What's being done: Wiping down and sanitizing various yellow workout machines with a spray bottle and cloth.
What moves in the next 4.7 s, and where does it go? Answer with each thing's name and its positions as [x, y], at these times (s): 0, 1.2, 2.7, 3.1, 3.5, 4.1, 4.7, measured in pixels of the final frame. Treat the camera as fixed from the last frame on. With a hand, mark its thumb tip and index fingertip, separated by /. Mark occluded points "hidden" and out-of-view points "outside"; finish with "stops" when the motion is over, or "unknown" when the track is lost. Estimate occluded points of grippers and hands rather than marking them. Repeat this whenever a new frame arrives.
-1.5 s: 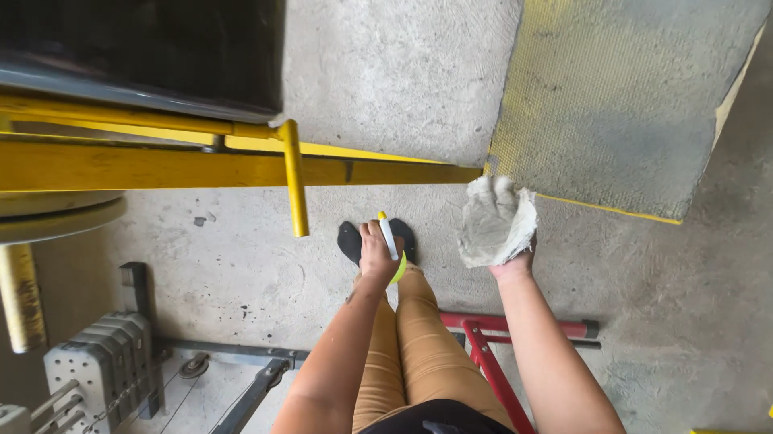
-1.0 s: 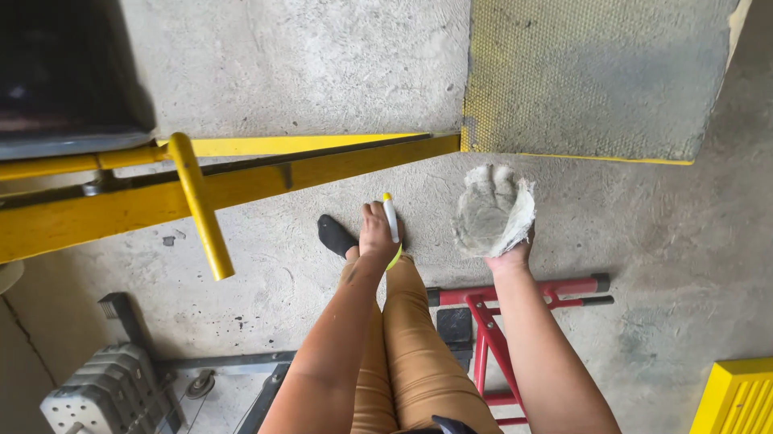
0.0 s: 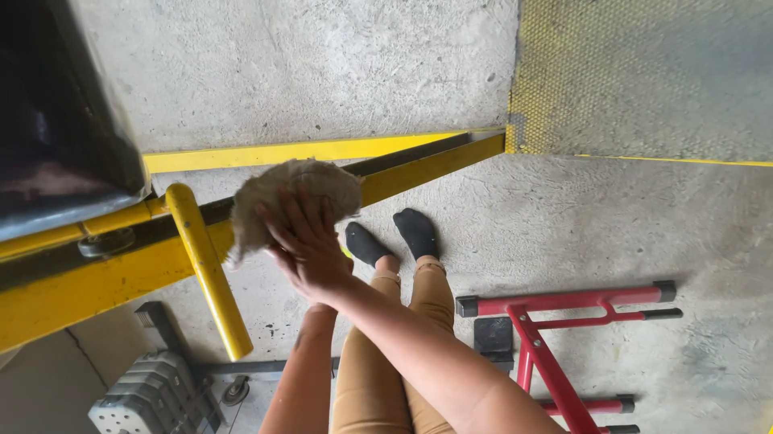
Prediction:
green spray bottle with white and yellow nozzle: [345, 253] [387, 293] outside outside hidden hidden hidden
grey-white cleaning cloth: [294, 205] [442, 168] outside hidden hidden hidden hidden
left hand: [317, 244]/[312, 209] [402, 296]/[394, 266] outside unknown
right hand: [273, 247]/[270, 207] [458, 161]/[433, 153] outside unknown

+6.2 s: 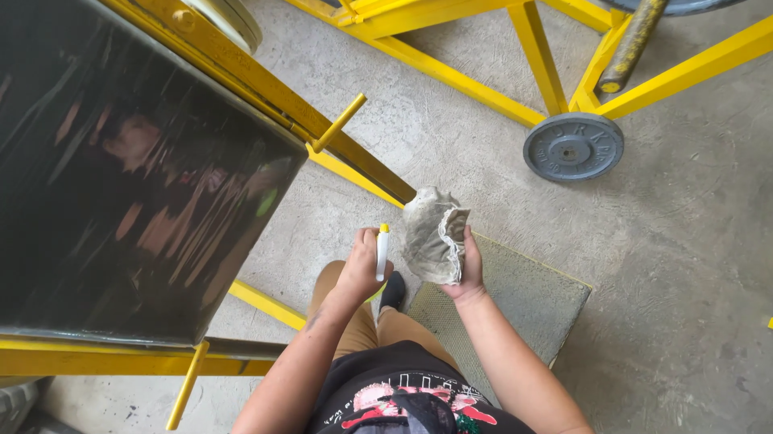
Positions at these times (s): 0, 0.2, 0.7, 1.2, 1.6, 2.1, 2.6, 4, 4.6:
green spray bottle with white and yellow nozzle: [380, 263] [375, 248] [371, 231] [380, 236] [389, 247] [386, 250] [349, 260] [324, 231] [250, 267]
grey-white cleaning cloth: [434, 236] [439, 221] [433, 236] [442, 228] [454, 230] [443, 231] [370, 188] [310, 170] [327, 234]
left hand: [387, 265]/[379, 232] [382, 238]/[371, 214] [375, 217]/[363, 211] [384, 232]/[375, 225] [401, 246]/[397, 230] [393, 257]/[400, 241] [368, 261]/[361, 242] [331, 232]/[322, 211] [247, 250]/[228, 244]
right hand: [466, 224]/[436, 215] [470, 212]/[442, 203] [457, 228]/[440, 221] [461, 225]/[448, 218] [471, 228]/[460, 221] [451, 223]/[440, 224] [358, 197]/[361, 193] [311, 169]/[311, 162] [332, 218]/[321, 224]

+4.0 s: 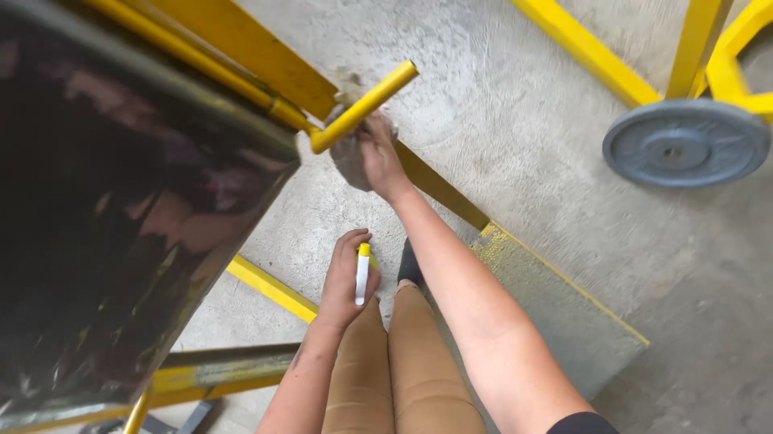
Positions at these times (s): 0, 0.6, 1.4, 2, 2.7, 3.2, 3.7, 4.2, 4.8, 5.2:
green spray bottle with white and yellow nozzle: [364, 272] [225, 422] outside outside outside outside outside outside outside outside
grey-white cleaning cloth: [356, 135] [374, 316] outside outside hidden outside [142, 247] hidden outside outside
left hand: [374, 273]/[367, 237] [220, 393]/[180, 373] outside outside outside outside outside outside outside outside
right hand: [358, 138]/[359, 117] [391, 301]/[366, 291] outside outside unknown

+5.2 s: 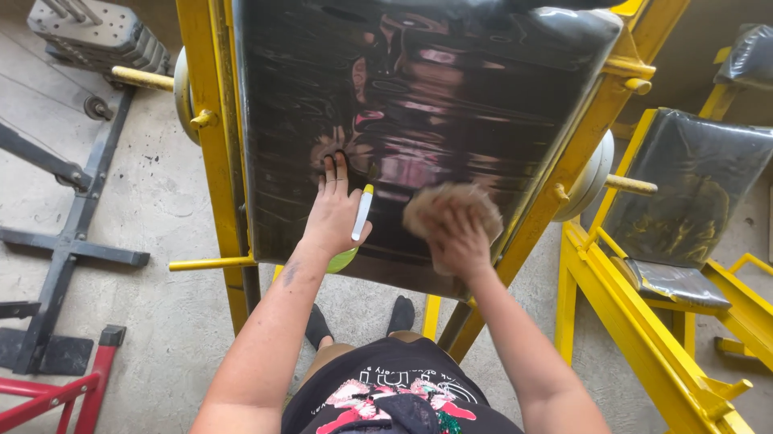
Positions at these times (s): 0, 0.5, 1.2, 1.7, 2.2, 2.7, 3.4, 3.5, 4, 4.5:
green spray bottle with white and yellow nozzle: [353, 234] [351, 232] [334, 242] [290, 285] [182, 303] [239, 293] [248, 293] [250, 288] [267, 269] [316, 238]
grey-white cleaning cloth: [453, 216] [575, 54] [483, 260] [414, 289] [261, 237] [341, 153] [322, 240] [298, 182] [326, 53] [417, 242]
left hand: [367, 222]/[354, 199] [366, 220]/[353, 198] [349, 234]/[352, 212] [296, 280]/[304, 263] [192, 294]/[186, 275] [244, 281]/[239, 261] [258, 282]/[241, 239] [258, 279]/[248, 243] [276, 261]/[279, 230] [329, 231]/[333, 203]
right hand: [431, 238]/[421, 211] [550, 42]/[589, 5] [486, 249]/[514, 245] [426, 266]/[427, 261] [273, 241]/[257, 228] [324, 180]/[340, 142] [315, 266]/[288, 242] [288, 220]/[260, 190] [294, 87]/[284, 38] [394, 257]/[392, 232]

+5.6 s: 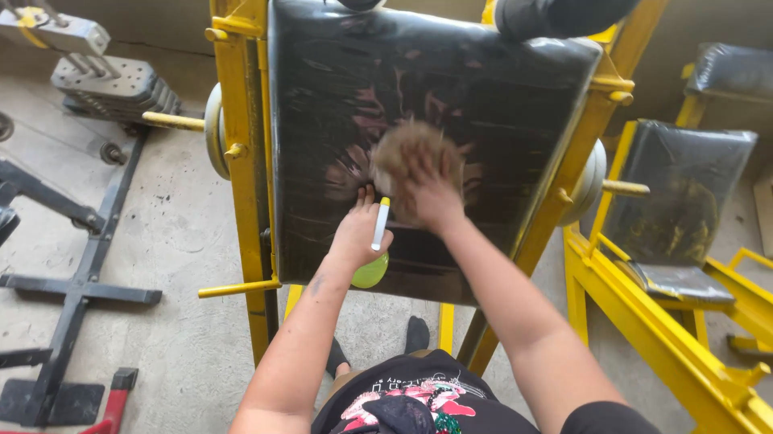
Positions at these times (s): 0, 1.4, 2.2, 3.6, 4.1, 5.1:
green spray bottle with white and yellow nozzle: [376, 247] [537, 265] [514, 252] [522, 239] stops
grey-white cleaning cloth: [417, 169] [578, 206] [551, 219] [575, 168] [598, 121] [561, 203]
left hand: [385, 231]/[376, 208] [547, 262]/[552, 242] [523, 241]/[527, 229] [538, 224]/[538, 213] stops
right hand: [405, 196]/[394, 163] [588, 209]/[588, 191] [547, 224]/[551, 214] [560, 183]/[559, 169] [580, 129]/[582, 113] [561, 201]/[565, 187]

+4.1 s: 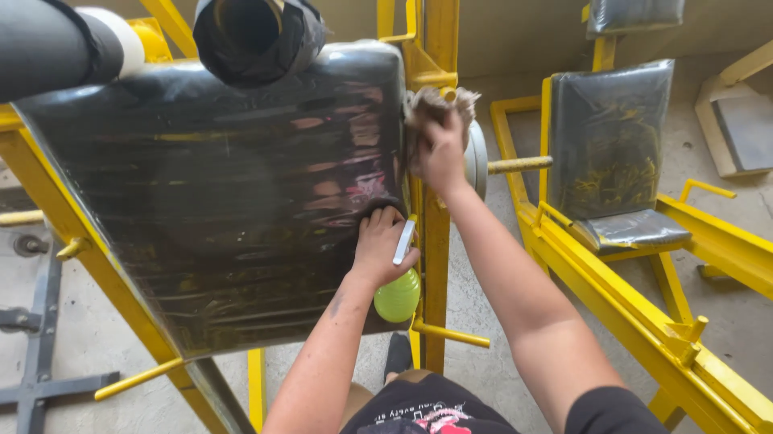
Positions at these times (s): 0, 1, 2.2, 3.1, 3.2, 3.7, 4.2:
green spray bottle with white and yellow nozzle: [399, 275] [399, 272] [414, 281] [371, 377] [367, 383] [363, 344] [382, 248]
grey-white cleaning cloth: [440, 121] [449, 207] [434, 306] [441, 406] [430, 401] [422, 348] [447, 214]
left hand: [414, 251]/[410, 240] [413, 249]/[410, 238] [422, 268]/[424, 253] [393, 386]/[407, 373] [387, 393]/[403, 376] [384, 349]/[394, 327] [402, 239]/[405, 211]
right hand: [424, 134]/[419, 116] [450, 205]/[447, 189] [436, 308]/[436, 292] outside/[469, 392] [443, 425]/[444, 382] [433, 360]/[426, 341] [470, 232]/[452, 219]

